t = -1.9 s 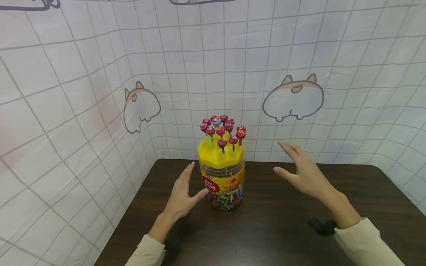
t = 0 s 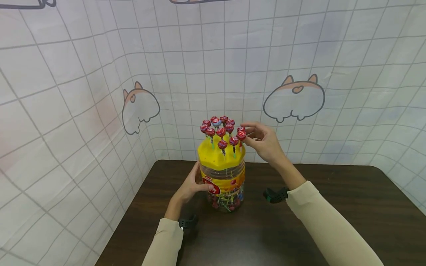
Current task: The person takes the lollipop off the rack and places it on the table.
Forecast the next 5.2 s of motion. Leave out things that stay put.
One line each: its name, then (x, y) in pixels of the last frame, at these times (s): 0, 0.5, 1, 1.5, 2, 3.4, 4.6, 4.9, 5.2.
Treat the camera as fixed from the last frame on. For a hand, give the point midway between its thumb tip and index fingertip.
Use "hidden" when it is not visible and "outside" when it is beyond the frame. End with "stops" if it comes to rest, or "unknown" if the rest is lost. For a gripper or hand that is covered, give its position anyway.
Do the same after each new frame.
dark red lollipop with green stick: (241, 129) (246, 123) (264, 138) (274, 161) (275, 171) (271, 183) (265, 180) stops
right hand: (239, 132) (244, 122) (260, 136) (270, 158) (271, 168) (267, 181) (262, 177) stops

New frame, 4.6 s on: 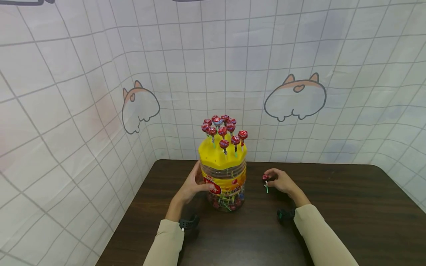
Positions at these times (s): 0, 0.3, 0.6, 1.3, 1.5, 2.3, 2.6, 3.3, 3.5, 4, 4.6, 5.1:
red lollipop with white stick: (243, 136) (243, 136) (243, 136) (243, 136) (243, 136) (243, 137) (245, 130) (255, 129) (260, 133) (271, 143) (276, 158) (277, 167)
right hand: (263, 177) (263, 177) (263, 177) (255, 149) (251, 140) (240, 136) (242, 130) (251, 129) (256, 133) (266, 143) (271, 157) (273, 166)

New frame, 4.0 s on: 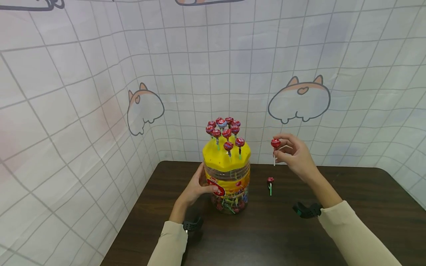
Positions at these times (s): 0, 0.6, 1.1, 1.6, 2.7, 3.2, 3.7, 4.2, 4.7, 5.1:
red lollipop with white stick: (276, 145) (280, 160) (281, 169) (279, 177) (277, 180) (274, 181) stops
right hand: (270, 145) (275, 159) (277, 168) (274, 176) (273, 179) (272, 180) (274, 175) (263, 150) (245, 144) (240, 144)

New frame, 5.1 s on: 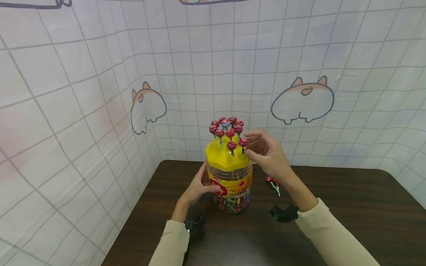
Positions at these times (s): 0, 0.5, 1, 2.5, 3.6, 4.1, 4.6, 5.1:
dark red lollipop with green stick: (243, 143) (243, 144) (245, 136) (274, 149) (283, 174) (284, 178) stops
right hand: (243, 144) (241, 144) (243, 137) (269, 148) (279, 172) (280, 176) stops

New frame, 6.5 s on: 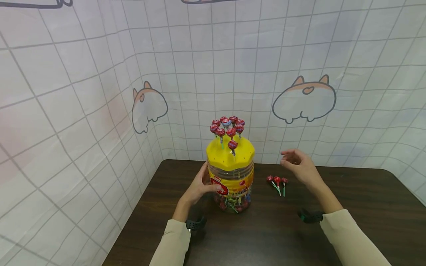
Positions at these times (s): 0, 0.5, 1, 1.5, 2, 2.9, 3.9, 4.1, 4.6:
dark red lollipop with yellow stick: (232, 146) (232, 146) (232, 146) (233, 147) (233, 146) (237, 140) (273, 150) (281, 150) (293, 152)
right hand: (277, 157) (251, 147) (236, 146) (232, 147) (232, 147) (235, 141) (268, 149) (276, 149) (287, 150)

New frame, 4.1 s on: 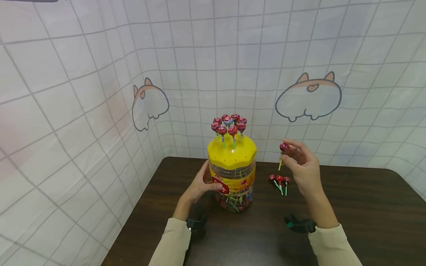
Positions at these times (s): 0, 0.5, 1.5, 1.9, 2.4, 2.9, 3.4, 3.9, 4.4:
dark red lollipop with yellow stick: (284, 149) (296, 151) (299, 163) (297, 171) (295, 178) (295, 179) stops
right hand: (279, 148) (290, 149) (293, 162) (291, 170) (291, 177) (290, 178) stops

